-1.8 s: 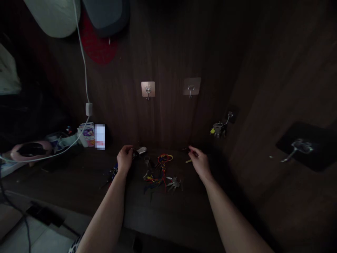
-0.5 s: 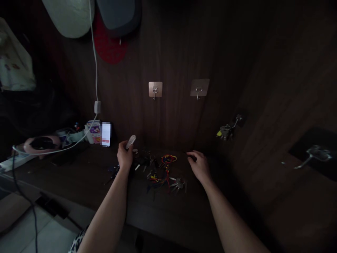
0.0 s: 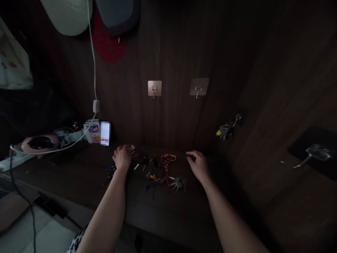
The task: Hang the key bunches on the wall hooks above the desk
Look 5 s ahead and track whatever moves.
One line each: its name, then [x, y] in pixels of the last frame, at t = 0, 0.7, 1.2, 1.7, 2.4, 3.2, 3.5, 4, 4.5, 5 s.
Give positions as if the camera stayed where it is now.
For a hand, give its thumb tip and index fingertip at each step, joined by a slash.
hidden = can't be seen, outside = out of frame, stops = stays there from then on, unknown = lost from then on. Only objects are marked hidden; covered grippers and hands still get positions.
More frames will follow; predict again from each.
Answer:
keys on red beaded cord: [156, 178] [156, 178] [156, 178] [167, 161] [180, 160] [184, 162] hidden hidden hidden hidden
blue key on yellow cord: [168, 158] [168, 158] hidden hidden [183, 155] [185, 158] [187, 158] [182, 160] stops
silver keys on red loop: hidden hidden hidden hidden [183, 168] [188, 171] [190, 173] [194, 178] [194, 175] [193, 172]
bunch of black-headed keys: [143, 162] [143, 162] [151, 160] [153, 158] [146, 157] stops
left hand: [128, 151]/[130, 147] [136, 148]/[141, 144] [152, 163]/[156, 159] [151, 162]/[157, 160] [146, 153]/[150, 150] [143, 151]/[146, 146] [157, 157]/[160, 154] [172, 171]/[177, 166] [167, 167]/[169, 162] [165, 165]/[165, 165]
right hand: [189, 156]/[185, 154] [189, 156]/[185, 153] [173, 167]/[163, 165] [176, 160]/[173, 157] [189, 154]/[189, 156] [195, 160]/[192, 156] [183, 170]/[180, 168] [186, 156]/[185, 158] [190, 166]/[188, 166] [194, 164]/[190, 164]

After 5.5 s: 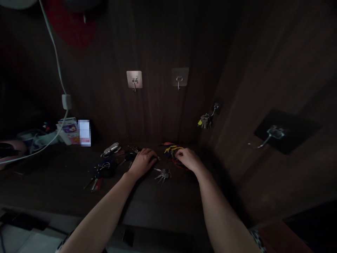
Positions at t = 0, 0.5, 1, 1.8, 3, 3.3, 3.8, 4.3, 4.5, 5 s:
keys on red beaded cord: hidden hidden [165, 157] [160, 155] [163, 142] [165, 141] [166, 139] [167, 135] [170, 122] [174, 82]
left hand: [156, 159]/[157, 158] [150, 150]/[151, 153] [140, 143]/[140, 146] [138, 144]/[138, 145] [147, 148]/[152, 148] [150, 155]/[153, 146] [150, 155]/[150, 143] [145, 152]/[147, 147] [146, 152]/[148, 149] [147, 152]/[148, 150]
right hand: [177, 155]/[174, 159] [176, 155]/[174, 158] [176, 153]/[174, 155] [167, 155]/[164, 151] [172, 141]/[172, 138] [177, 139]/[177, 136] [178, 138]/[178, 135] [173, 132]/[174, 129] [172, 120]/[175, 118] [183, 77]/[185, 75]

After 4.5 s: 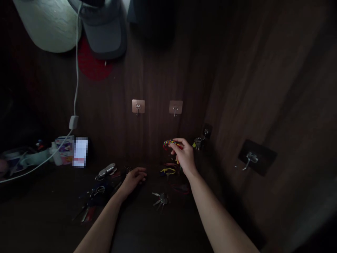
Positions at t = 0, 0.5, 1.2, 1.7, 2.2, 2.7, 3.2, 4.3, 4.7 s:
keys on red beaded cord: [170, 145] [174, 110] [182, 126] [180, 128] [177, 135] stops
blue key on yellow cord: [167, 171] [167, 171] [167, 171] [167, 171] [167, 171] [167, 171] [169, 171] [157, 170] [158, 168]
left hand: [145, 173]/[146, 171] [145, 174]/[147, 172] [146, 174]/[147, 172] [147, 174]/[147, 172] [147, 174]/[148, 173] [148, 176]/[148, 174] [148, 178]/[150, 175] [153, 175]/[156, 173] [153, 177]/[155, 172]
right hand: [171, 143]/[173, 141] [179, 109]/[181, 107] [181, 126]/[183, 125] [176, 143]/[178, 141] [178, 159]/[178, 158] [182, 164]/[181, 162] [176, 171]/[174, 171] [164, 162]/[165, 163] [165, 162]/[165, 162]

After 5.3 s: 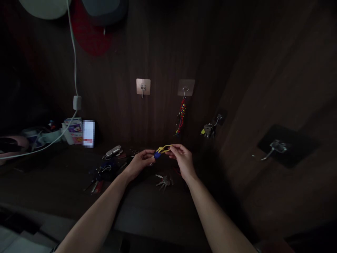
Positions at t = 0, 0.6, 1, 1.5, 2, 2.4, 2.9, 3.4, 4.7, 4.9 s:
blue key on yellow cord: [162, 150] [176, 143] [184, 107] stops
bunch of silver keys: [165, 181] [165, 181] [165, 181] [165, 181] [165, 181] [165, 181] [165, 181] [165, 181] [150, 173] [150, 172]
left hand: [156, 160]/[155, 153] [151, 157]/[151, 155] [151, 158]/[152, 156] [151, 158]/[152, 156] [151, 158]/[152, 156] [151, 159]/[152, 156] [151, 159]/[152, 157] [153, 162]/[155, 161] [151, 163]/[155, 167] [151, 161]/[153, 164]
right hand: [171, 146]/[171, 147] [178, 134]/[177, 135] [184, 98]/[183, 99] [185, 94]/[184, 97] [187, 101]/[189, 100] [185, 102]/[186, 103] [184, 120]/[185, 119] [178, 149]/[178, 148] [182, 165]/[181, 164] [181, 173]/[180, 171]

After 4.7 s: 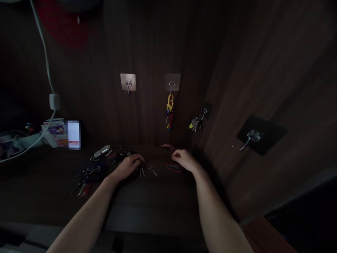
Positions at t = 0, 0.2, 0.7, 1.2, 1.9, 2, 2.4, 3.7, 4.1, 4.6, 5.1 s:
single key on red string: [152, 169] [152, 169] [152, 169] [154, 166] [157, 161] [157, 161] [156, 159] [149, 153] [167, 128] [172, 97] [170, 101]
silver keys on red loop: [174, 167] [173, 167] [168, 164] [167, 165] [165, 167] stops
bunch of silver keys: [140, 170] [141, 169] [141, 166] [142, 164] [140, 163] [140, 163] [140, 167] [137, 167] stops
left hand: [141, 161]/[145, 163] [141, 159]/[143, 161] [141, 157]/[142, 159] [142, 155]/[143, 157] [141, 154]/[141, 156] [141, 154]/[142, 156] [143, 160]/[145, 158] [140, 151]/[141, 154] stops
right hand: [172, 159]/[171, 159] [172, 168]/[170, 165] [167, 157]/[166, 159] [153, 160]/[152, 161] [158, 151]/[159, 154] [158, 151]/[159, 154] [157, 151]/[158, 154] [150, 151]/[152, 153] [169, 127]/[170, 129] [174, 92]/[176, 93] [172, 97]/[174, 98]

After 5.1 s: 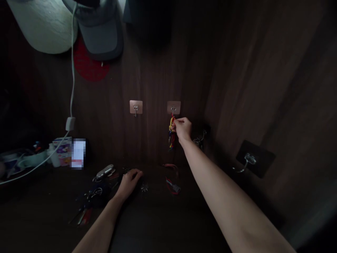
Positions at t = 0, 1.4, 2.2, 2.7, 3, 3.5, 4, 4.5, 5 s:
silver keys on red loop: [173, 186] [173, 186] [169, 184] [155, 179] [154, 179] [154, 177] [151, 183] [156, 178] [158, 176]
left hand: [142, 172]/[143, 177] [147, 181]/[147, 178] [144, 178]/[144, 179] [153, 181]/[155, 182] [148, 172]/[149, 177] [144, 169]/[145, 171] [144, 168]/[143, 170] [148, 172]/[153, 177] [150, 178]/[154, 180]
right hand: [174, 120]/[176, 121] [179, 165]/[180, 164] [164, 177]/[165, 179] [160, 170]/[161, 171] [161, 168]/[162, 170] [156, 173]/[156, 170] [149, 183]/[151, 175] [155, 173]/[158, 168] [157, 171]/[159, 165]

